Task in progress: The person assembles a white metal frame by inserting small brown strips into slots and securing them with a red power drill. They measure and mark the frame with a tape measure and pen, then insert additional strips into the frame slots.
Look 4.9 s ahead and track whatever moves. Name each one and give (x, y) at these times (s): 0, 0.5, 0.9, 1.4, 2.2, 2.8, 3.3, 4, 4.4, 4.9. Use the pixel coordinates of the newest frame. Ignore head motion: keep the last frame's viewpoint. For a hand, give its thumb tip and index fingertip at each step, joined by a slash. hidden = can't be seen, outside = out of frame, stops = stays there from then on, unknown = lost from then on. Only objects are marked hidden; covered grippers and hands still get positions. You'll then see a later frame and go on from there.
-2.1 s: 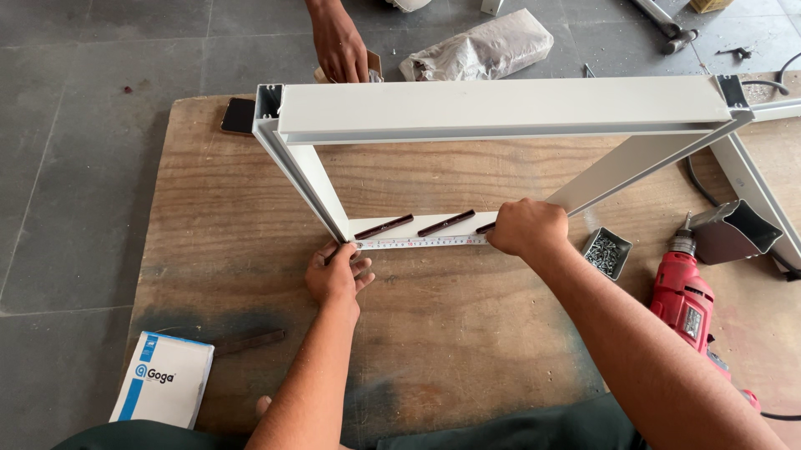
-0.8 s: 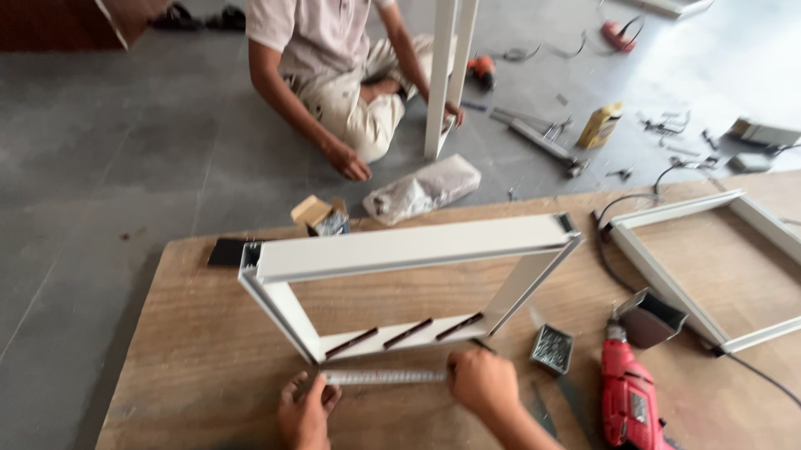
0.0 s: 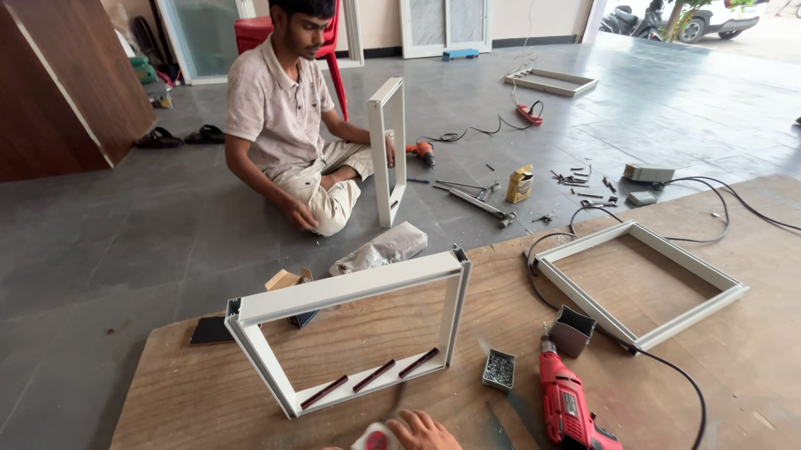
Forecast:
white and blue tape measure: (376, 439) (381, 440) (399, 449) outside outside outside outside (367, 443) (366, 412) (363, 407)
blue pen: hidden hidden hidden (409, 363) (433, 349) (412, 417) (472, 412) outside (393, 426) (390, 419)
blue pen cap: hidden hidden hidden (404, 365) (404, 354) (403, 413) outside stops
left hand: (365, 431)/(359, 428) (370, 434)/(358, 432) (386, 432)/(379, 425) (378, 449)/(373, 448) outside outside outside (358, 441)/(359, 442) (318, 434)/(319, 434) (310, 428)/(294, 426)
right hand: (392, 437)/(379, 411) (433, 404)/(442, 389) (487, 339)/(491, 333) (441, 342)/(439, 331) (411, 346)/(409, 341) (401, 414)/(404, 411) (468, 418)/(451, 386) outside/(361, 418) (396, 409)/(378, 390) (395, 407)/(386, 387)

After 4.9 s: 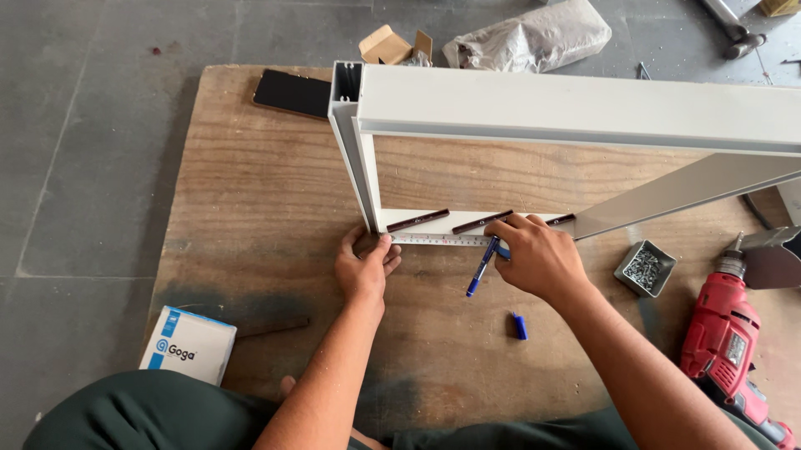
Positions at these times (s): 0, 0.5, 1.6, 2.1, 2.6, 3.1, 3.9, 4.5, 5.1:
white and blue tape measure: (453, 240) (442, 244) (402, 239) (428, 241) (428, 241) (404, 239) (403, 237) (419, 239) (419, 240)
blue pen: (483, 265) (466, 268) (407, 282) (450, 286) (461, 289) (416, 276) (430, 226) stops
right hand: (497, 259)/(491, 230) (479, 258)/(475, 234) (419, 271)/(408, 236) (461, 265)/(447, 239) (460, 267)/(456, 244) (408, 252)/(407, 233) (409, 234)/(409, 222) stops

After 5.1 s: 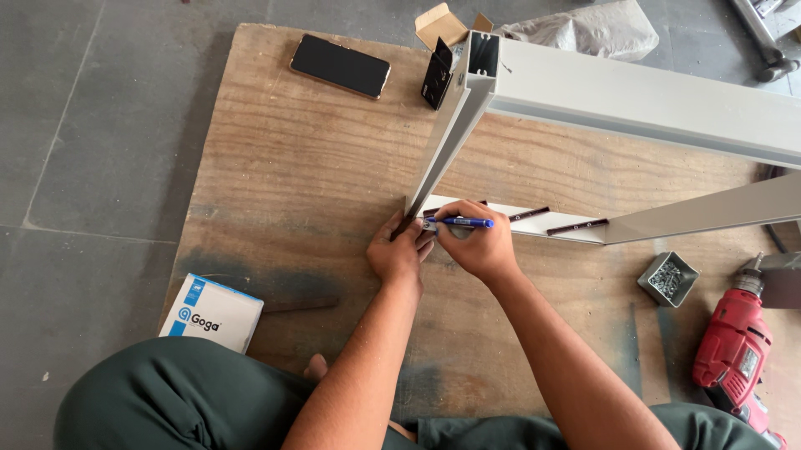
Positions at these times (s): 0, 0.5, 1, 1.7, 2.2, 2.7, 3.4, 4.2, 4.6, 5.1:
white and blue tape measure: (448, 229) (438, 232) (480, 233) (474, 234) (465, 233) (464, 232) (456, 263) (473, 266) (469, 267) (498, 248)
blue pen: (459, 221) (459, 242) (539, 248) (533, 249) (517, 250) (504, 265) (510, 287) (515, 278) (516, 274) (547, 263)
left hand: (416, 222)/(406, 211) (416, 224)/(405, 211) (414, 222)/(404, 211) (409, 224)/(397, 212) (409, 224)/(399, 212) (410, 223)/(400, 211) (403, 252)/(387, 246) (432, 262)/(441, 257) (427, 265)/(437, 257) (445, 231)/(441, 234)
right hand: (440, 226)/(442, 216) (449, 251)/(445, 230) (531, 256)/(527, 234) (530, 259)/(522, 236) (519, 257)/(505, 235) (507, 263)/(492, 252) (517, 283)/(498, 279) (502, 273)/(512, 262) (498, 270)/(500, 261) (532, 257)/(534, 246)

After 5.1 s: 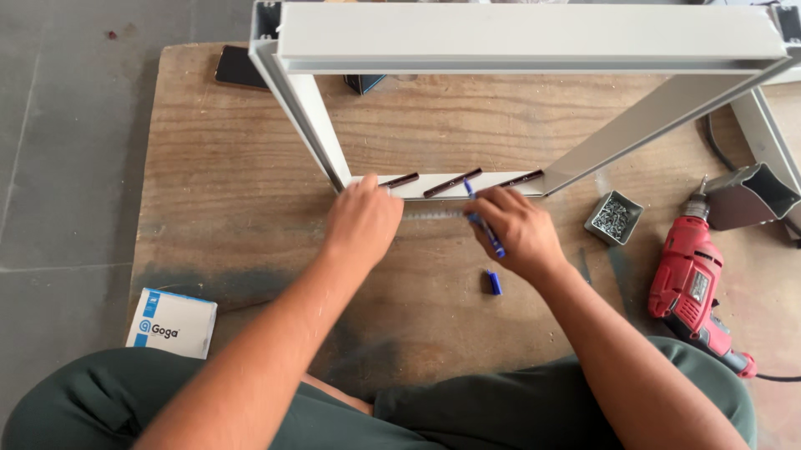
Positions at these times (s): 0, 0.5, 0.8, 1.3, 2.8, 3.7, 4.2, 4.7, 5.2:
white metal frame with three brown strips: (528, 37) (517, 19) (513, 159) (514, 111) (523, 35) (520, 38) stops
white and blue tape measure: (438, 215) (435, 196) (432, 204) (430, 204) (411, 206) (409, 205) stops
blue pen: (484, 221) (488, 197) (481, 215) (479, 206) (459, 225) (458, 236) (456, 233) stops
left hand: (387, 208)/(385, 212) (365, 174)/(366, 173) (373, 169)/(374, 159) (358, 184)/(365, 167) (354, 199)/(365, 186) stops
right hand: (470, 218)/(470, 207) (483, 208)/(474, 186) (480, 212)/(480, 198) (478, 211)/(468, 198) (457, 226)/(443, 216) (456, 230)/(439, 223) (456, 226)/(435, 220) stops

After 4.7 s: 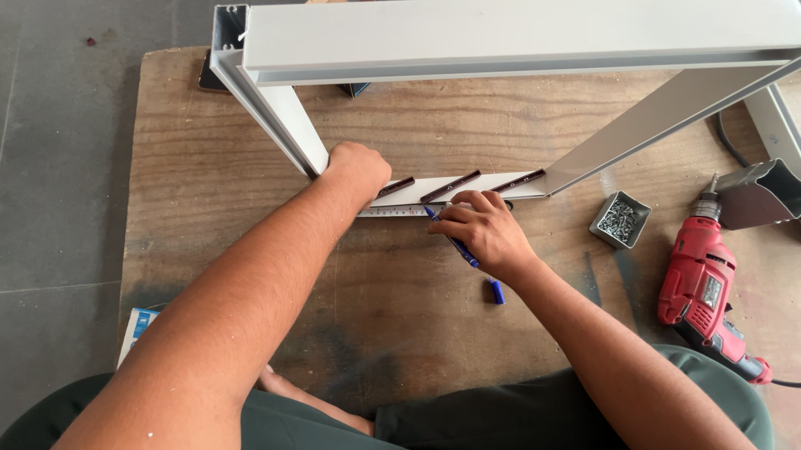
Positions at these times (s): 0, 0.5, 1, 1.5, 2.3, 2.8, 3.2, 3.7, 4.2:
white metal frame with three brown strips: (516, 36) (514, 36) (513, 34) (515, 33) (496, 58) (479, 40) (478, 6) (451, 22) (442, 27)
white and blue tape measure: (400, 211) (400, 211) (401, 210) (401, 211) (411, 213) (446, 214) (439, 208) stops
blue pen: (452, 238) (450, 237) (450, 236) (450, 237) (464, 233) (544, 235) (532, 225) (528, 221) (525, 222)
left hand: (352, 197)/(362, 188) (351, 200)/(361, 188) (352, 198)/(362, 187) (353, 199)/(363, 187) (347, 200)/(355, 189) (342, 209)/(353, 192) (357, 217)/(365, 196) stops
right hand: (454, 232)/(433, 225) (454, 233)/(432, 225) (454, 233)/(433, 224) (453, 233)/(431, 224) (469, 234)/(447, 216) (547, 240)/(527, 216) (538, 227)/(517, 206) (533, 219)/(515, 201) (533, 222)/(513, 202)

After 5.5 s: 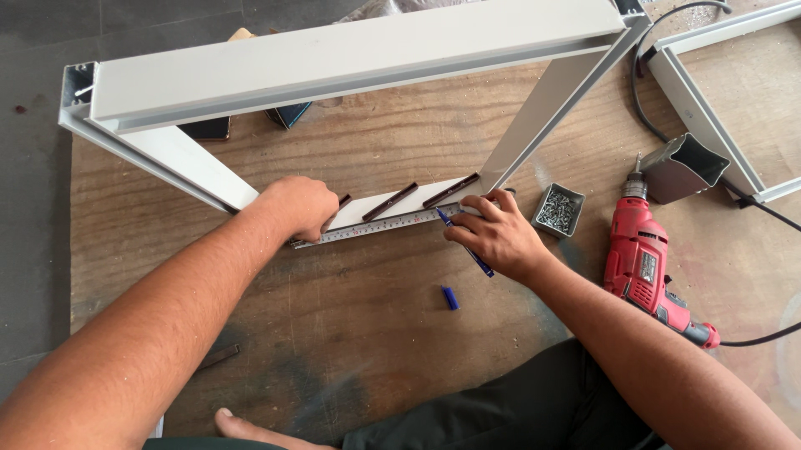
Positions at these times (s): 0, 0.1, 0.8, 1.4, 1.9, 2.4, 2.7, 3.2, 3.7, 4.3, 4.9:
white metal frame with three brown strips: (357, 63) (358, 63) (355, 62) (352, 65) (339, 66) (339, 71) (339, 72) (340, 73) (341, 76) (343, 68) (364, 77)
blue pen: (466, 244) (464, 246) (460, 247) (457, 245) (456, 245) (456, 243) (456, 244) (456, 243) (456, 243) (457, 251) (494, 276)
left hand: (306, 235)/(314, 231) (305, 236)/(314, 233) (306, 238)/(313, 232) (305, 236)/(313, 231) (304, 235)/(314, 230) (302, 237)/(311, 231) (303, 235)/(311, 231) (304, 236)/(311, 233) (302, 235)/(310, 232) (308, 235)/(313, 229) (339, 253)/(339, 234)
right hand: (462, 241)/(448, 231) (458, 243)/(445, 235) (453, 244)/(442, 237) (451, 242)/(439, 235) (449, 241)/(440, 236) (446, 237)/(439, 232) (446, 235)/(439, 232) (443, 236)/(436, 231) (442, 236)/(435, 232) (444, 244)/(431, 240) (485, 270)/(469, 261)

